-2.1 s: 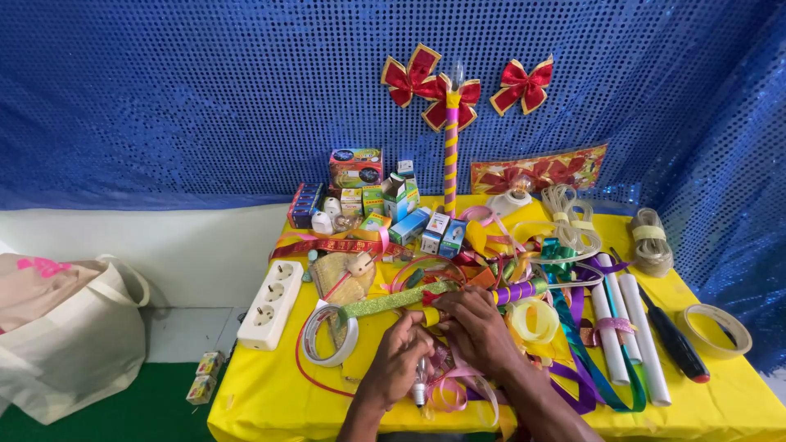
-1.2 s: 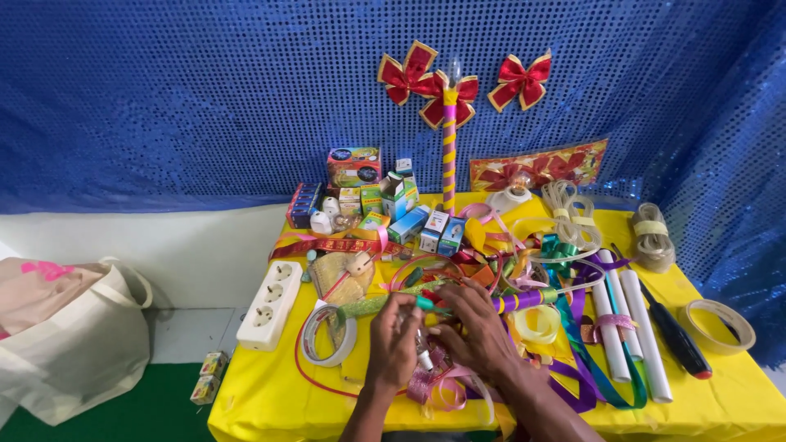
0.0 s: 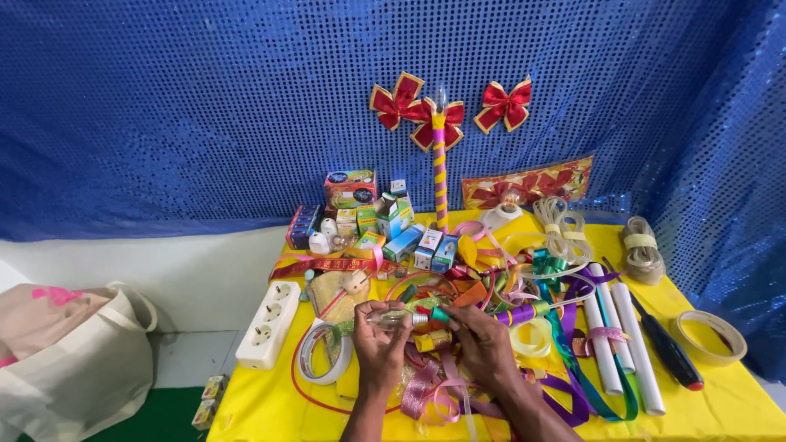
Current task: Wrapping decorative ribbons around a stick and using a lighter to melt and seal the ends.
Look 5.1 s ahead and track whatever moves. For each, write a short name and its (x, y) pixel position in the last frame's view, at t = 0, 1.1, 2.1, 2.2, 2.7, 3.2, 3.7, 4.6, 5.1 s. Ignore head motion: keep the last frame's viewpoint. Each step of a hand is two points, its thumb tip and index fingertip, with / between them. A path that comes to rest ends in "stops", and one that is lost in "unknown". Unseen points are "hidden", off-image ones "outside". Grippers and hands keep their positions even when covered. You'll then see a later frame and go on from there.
left hand: (408, 318)/(387, 307) (413, 323)/(389, 307) (418, 328)/(400, 310) (418, 328)/(400, 310) (418, 328)/(399, 309) (420, 329)/(397, 304) (417, 333)/(403, 308) stops
right hand: (451, 322)/(441, 306) (456, 323)/(443, 314) (451, 327)/(444, 322) (445, 335)/(445, 317) (443, 332)/(441, 321) (441, 336)/(444, 315) (447, 330)/(442, 324) (444, 334)/(440, 335) (442, 336)/(440, 329)

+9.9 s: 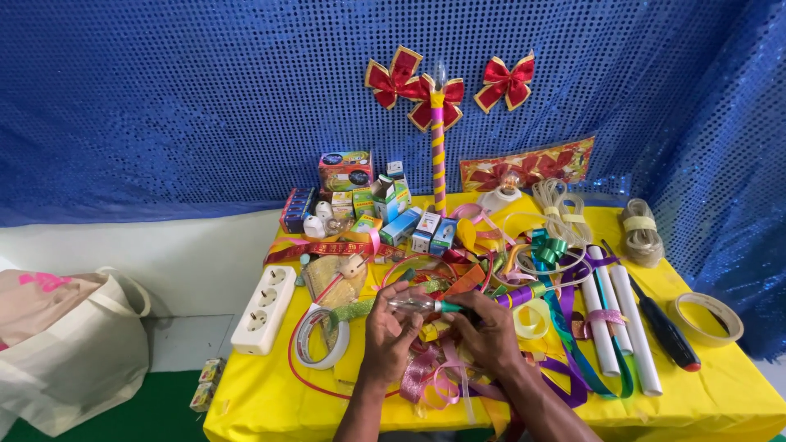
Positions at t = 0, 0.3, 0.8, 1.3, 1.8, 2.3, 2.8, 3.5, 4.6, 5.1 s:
clear candle-shaped light bulb: (414, 303) (413, 306) (413, 305) (416, 305) (417, 306) (416, 309) (413, 304) (414, 310) (354, 300) (353, 305)
purple ribbon-wrapped stick with yellow tip: (504, 301) (504, 301) (504, 301) (504, 301) (504, 301) (504, 301) (504, 301) (504, 301) (487, 310) (491, 303)
green wired bulb socket: (448, 307) (449, 307) (448, 308) (451, 308) (452, 307) (452, 310) (449, 309) (448, 313) (389, 298) (388, 303)
left hand: (421, 320)/(411, 286) (419, 316)/(413, 292) (421, 318)/(406, 287) (421, 319)/(417, 296) (422, 319)/(421, 294) (427, 322)/(420, 297) (420, 317)/(414, 292) (426, 325)/(419, 297) (363, 299)/(350, 285) (378, 304)/(339, 285)
right hand: (446, 314)/(446, 301) (446, 315)/(449, 305) (444, 317)/(446, 303) (449, 314)/(449, 303) (451, 312)/(449, 304) (451, 314)/(448, 304) (448, 317)/(449, 302) (449, 317)/(448, 312) (439, 345)/(440, 325) (443, 323)/(452, 301)

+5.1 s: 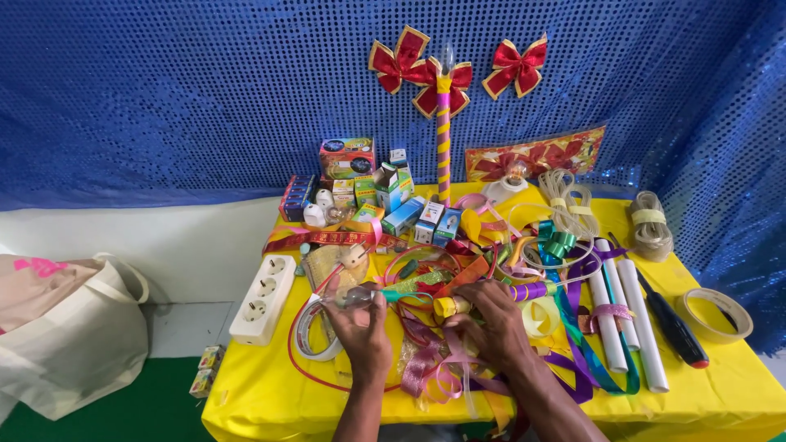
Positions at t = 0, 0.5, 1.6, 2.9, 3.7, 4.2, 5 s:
clear candle-shaped light bulb: (355, 297) (361, 299) (405, 312) (404, 315) (402, 316) (404, 319) (351, 303)
left hand: (381, 297)/(341, 277) (386, 299)/(343, 274) (432, 314)/(416, 294) (433, 310)/(412, 298) (432, 310)/(409, 297) (432, 313)/(412, 302) (378, 303)/(342, 291)
right hand: (447, 317)/(456, 294) (448, 318)/(452, 293) (444, 314)/(452, 290) (443, 309)/(442, 286) (442, 309)/(440, 289) (442, 309)/(440, 287) (446, 307)/(449, 290)

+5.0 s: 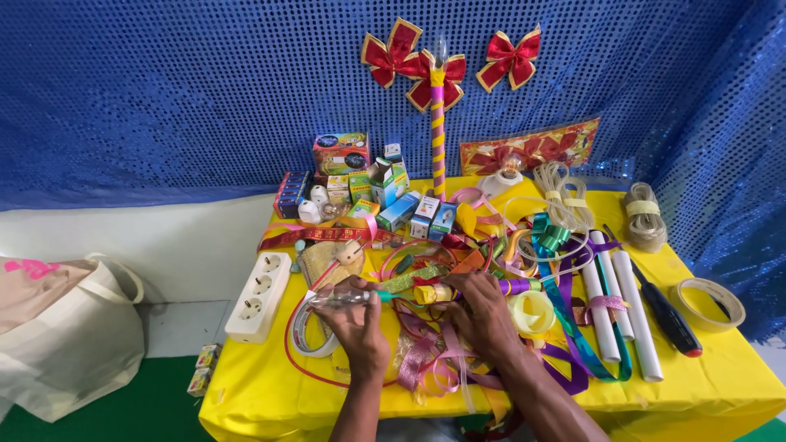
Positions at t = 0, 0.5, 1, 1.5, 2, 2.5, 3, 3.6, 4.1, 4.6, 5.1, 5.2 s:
clear candle-shaped light bulb: (346, 298) (324, 304) (351, 306) (369, 298) (386, 295) (352, 297) (382, 298) (392, 295) stops
green wired bulb socket: (384, 296) (366, 297) (384, 297) (403, 295) (412, 294) (397, 293) (413, 296) hidden hidden hidden hidden hidden
left hand: (374, 298)/(337, 287) (359, 299)/(311, 290) (383, 305)/(340, 294) (400, 308)/(368, 287) (401, 308)/(381, 282) (366, 297)/(355, 287) (392, 308)/(374, 286) (407, 307)/(391, 281) (416, 309)/(402, 283) (416, 308)/(396, 275) (416, 308)/(402, 283) (416, 308)/(401, 280)

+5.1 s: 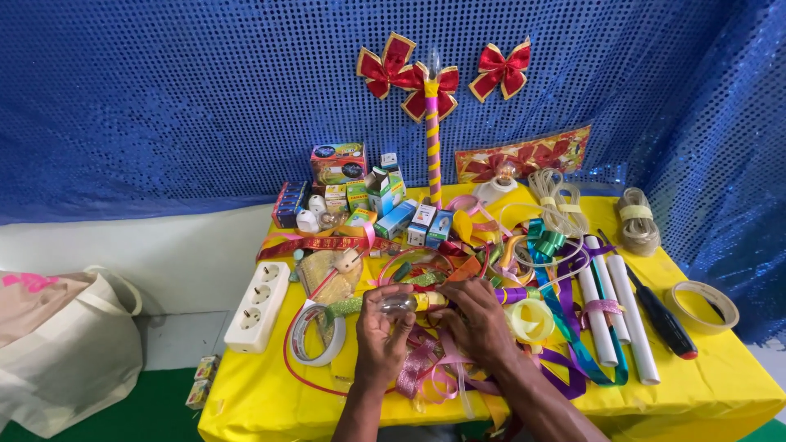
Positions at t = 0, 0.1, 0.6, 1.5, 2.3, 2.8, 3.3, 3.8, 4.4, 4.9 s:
clear candle-shaped light bulb: (395, 303) (396, 303) (377, 301) (366, 297) (372, 295) (370, 295) (364, 293) (361, 295) (363, 293) (374, 294)
purple ribbon-wrapped stick with yellow tip: (476, 298) (477, 297) (462, 293) (459, 297) (461, 299) (459, 299) (455, 294) (454, 295) (452, 294) (460, 296)
left hand: (414, 315)/(400, 290) (414, 315)/(400, 287) (401, 307)/(388, 289) (380, 304)/(376, 287) (383, 303)/(379, 285) (381, 300)/(371, 280) (375, 299)/(363, 281) (372, 299)/(361, 281) (373, 299)/(361, 283) (382, 301)/(375, 283)
right hand: (435, 311)/(441, 290) (436, 312)/(441, 290) (439, 314)/(451, 277) (446, 306)/(448, 285) (448, 307)/(447, 286) (445, 307)/(446, 292) (450, 302)/(449, 286) (450, 302)/(449, 285) (446, 304)/(447, 285) (454, 303)/(447, 283)

